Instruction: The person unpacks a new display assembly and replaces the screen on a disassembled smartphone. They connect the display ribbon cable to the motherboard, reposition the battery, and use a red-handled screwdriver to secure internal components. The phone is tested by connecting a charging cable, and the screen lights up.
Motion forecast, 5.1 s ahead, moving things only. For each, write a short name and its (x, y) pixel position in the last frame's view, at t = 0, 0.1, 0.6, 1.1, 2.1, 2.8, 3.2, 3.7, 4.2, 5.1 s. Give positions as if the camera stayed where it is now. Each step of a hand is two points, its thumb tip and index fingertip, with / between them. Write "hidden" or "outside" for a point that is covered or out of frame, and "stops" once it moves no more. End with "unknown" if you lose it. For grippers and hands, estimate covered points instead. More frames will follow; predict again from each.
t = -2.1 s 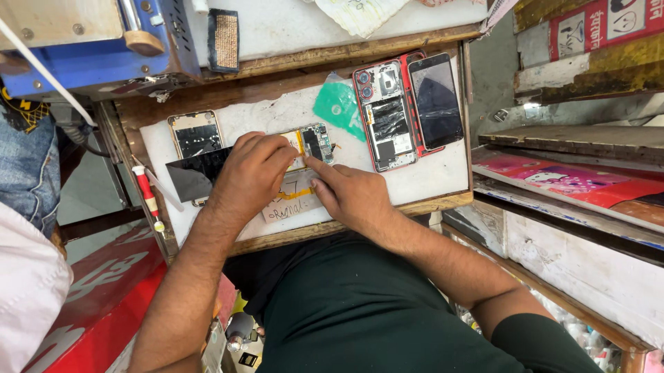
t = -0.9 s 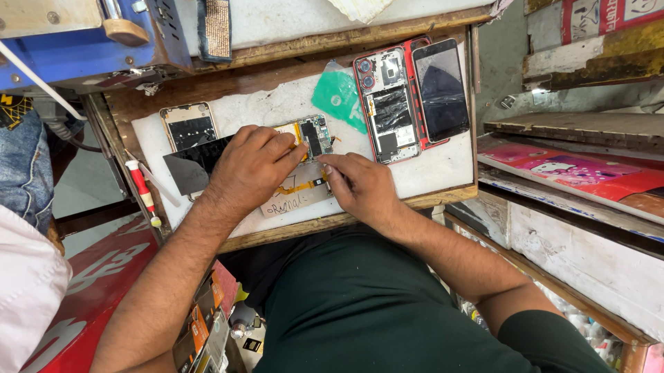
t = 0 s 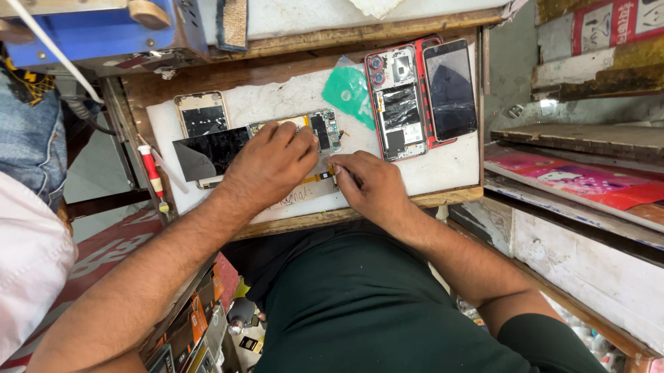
left hand: (302, 162)/(308, 144) (304, 164)/(307, 148) (299, 160)/(317, 146) (296, 162)/(312, 145) (300, 166)/(315, 147) (297, 167)/(315, 150) (303, 167)/(314, 147) (314, 161)/(317, 125) (319, 164)/(322, 126) (322, 160)/(328, 130)
right hand: (338, 170)/(330, 160) (337, 173)/(329, 163) (339, 173)/(332, 162) (329, 177)/(321, 151) (344, 169)/(334, 153) (341, 170)/(334, 156) (340, 166)/(333, 154) (328, 131)/(311, 108) (312, 105)/(311, 103) (314, 119)/(310, 117)

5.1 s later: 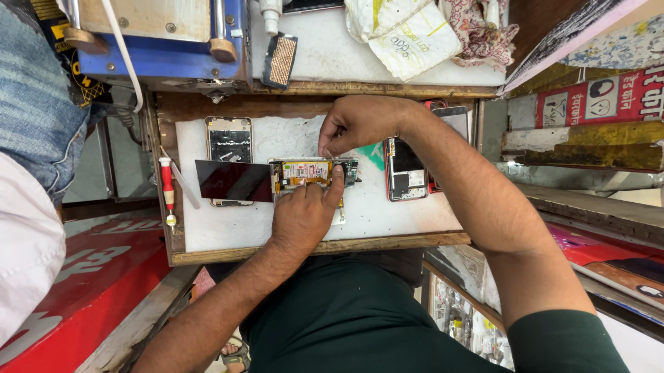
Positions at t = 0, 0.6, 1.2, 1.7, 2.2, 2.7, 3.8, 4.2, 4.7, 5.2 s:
opened smartphone with yellow-edged battery: (313, 173) (314, 174) (313, 177) (314, 178) (314, 180) (311, 188) (309, 184) stops
black display panel with orange ribbon cable: (234, 181) (235, 182) (234, 184) (233, 186) (236, 188) stops
left hand: (327, 193)/(338, 168) (330, 193)/(340, 170) (333, 192)/(339, 172) (333, 193)/(341, 176) (325, 208)/(340, 181) (337, 198)/(318, 173) (341, 192)/(319, 171) stops
right hand: (328, 156)/(322, 153) (331, 161)/(325, 156) (330, 162)/(327, 158) (330, 164)/(325, 162) (332, 168)/(326, 168) (336, 182)/(330, 179) (339, 180)/(334, 173) stops

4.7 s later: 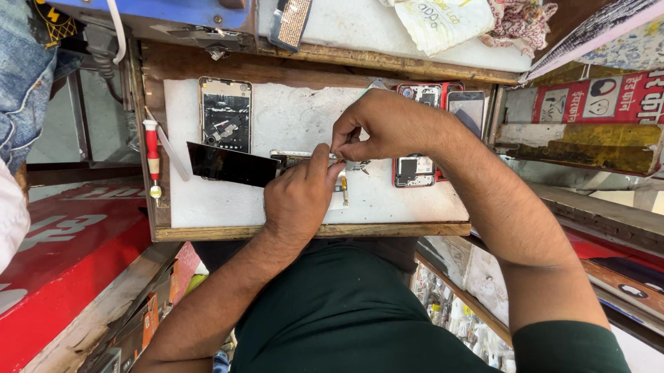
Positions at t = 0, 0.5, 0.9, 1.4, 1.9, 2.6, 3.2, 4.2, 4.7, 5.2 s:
opened smartphone with yellow-edged battery: (312, 159) (312, 159) (311, 160) (311, 159) (312, 159) (313, 158) (312, 158) (324, 151) (320, 152) (312, 156)
metal tweezers: (168, 148) (168, 148) (168, 148) (168, 148) (168, 148) (168, 148) (168, 148) (168, 148) (171, 148) (216, 142)
left hand: (344, 171)/(323, 145) (343, 169)/(323, 145) (343, 171)/(323, 145) (343, 169)/(322, 145) (343, 170)/(322, 144) (344, 169)/(324, 143) (344, 168)/(324, 142) (321, 168)/(304, 135) (165, 151)/(152, 155) (156, 155)/(146, 154)
right hand: (343, 154)/(339, 148) (344, 154)/(338, 147) (342, 155)/(338, 148) (342, 154)/(338, 146) (341, 153)/(338, 146) (344, 152)/(338, 146) (344, 151)/(338, 145) (346, 155)/(347, 137) (346, 155)/(347, 140) (338, 158)/(338, 144)

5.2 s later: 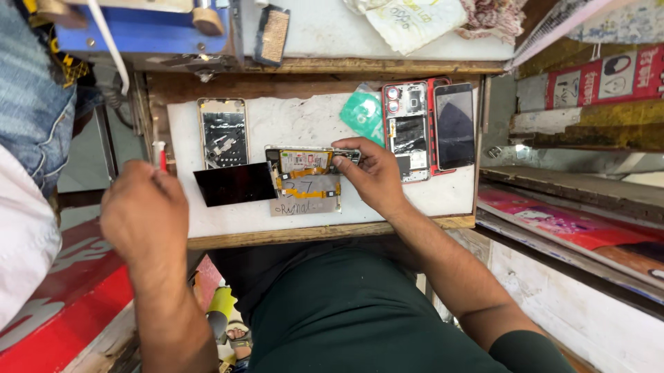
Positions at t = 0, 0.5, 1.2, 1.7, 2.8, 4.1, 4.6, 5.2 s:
opened smartphone with yellow-edged battery: (311, 162) (308, 161) (311, 163) (310, 163) (312, 163) (309, 160) (314, 152) (320, 148)
black display panel with orange ribbon cable: (236, 184) (220, 185) (231, 187) (231, 187) (231, 187) (219, 187) (236, 182) (244, 181)
metal tweezers: (218, 156) (264, 144) (298, 124) (299, 126) (304, 126) (275, 114) hidden hidden
left hand: (166, 173)/(157, 173) (268, 131)/(260, 122) (306, 122)/(293, 106) (306, 122)/(293, 107) (312, 123)/(298, 108) (286, 112)/(271, 98) (193, 181)/(180, 168) (214, 190)/(196, 162)
right hand: (337, 162)/(335, 148) (332, 163)/(329, 148) (331, 166)/(329, 152) (331, 166)/(328, 151) (332, 166)/(330, 151) (333, 160)/(331, 145) (336, 151)/(335, 135) (341, 146)/(339, 129)

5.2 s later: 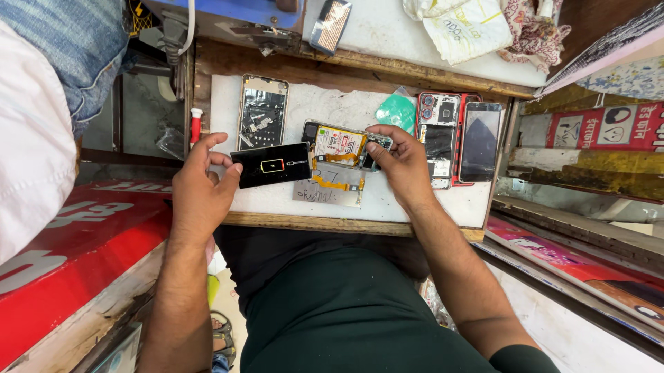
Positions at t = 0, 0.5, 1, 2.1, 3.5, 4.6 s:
black display panel with orange ribbon cable: (271, 165) (277, 152) (276, 132) (276, 134) (296, 133) (293, 141)
metal tweezers: hidden (218, 138) hidden (356, 191) hidden hidden
left hand: (237, 170)/(224, 139) (241, 144)/(243, 136) (245, 119)/(233, 96) (332, 195)/(329, 186) (300, 157)/(315, 121) (294, 168)/(314, 120)
right hand: (367, 147)/(366, 130) (382, 142)/(380, 129) (385, 136)/(391, 108) (384, 193)/(378, 190) (365, 165)/(368, 157) (368, 153)/(369, 148)

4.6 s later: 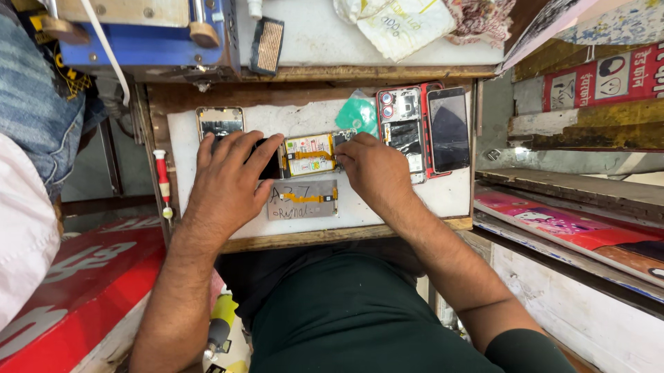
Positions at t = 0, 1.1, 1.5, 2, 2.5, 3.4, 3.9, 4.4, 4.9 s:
black display panel with orange ribbon cable: (259, 162) (248, 161) (220, 152) (201, 161) stops
display panel with silver back marked A37 Original: (303, 200) (303, 200) (303, 200) (304, 202) (305, 201) (297, 203) (300, 205) (263, 164) (269, 161)
left hand: (269, 186)/(277, 136) (257, 187)/(251, 123) (234, 177)/(213, 116) (293, 208)/(284, 196) (299, 209)/(295, 196) (307, 225)/(299, 186) (284, 207)/(288, 184) (250, 151)/(251, 136) (265, 154)/(256, 132)
right hand: (340, 158)/(340, 153) (341, 156)/(342, 153) (339, 190)/(339, 179) (320, 212)/(318, 193) (320, 213)/(313, 190) (328, 211)/(330, 203) (352, 176)/(345, 180) (333, 159)/(331, 150) (334, 162)/(328, 145)

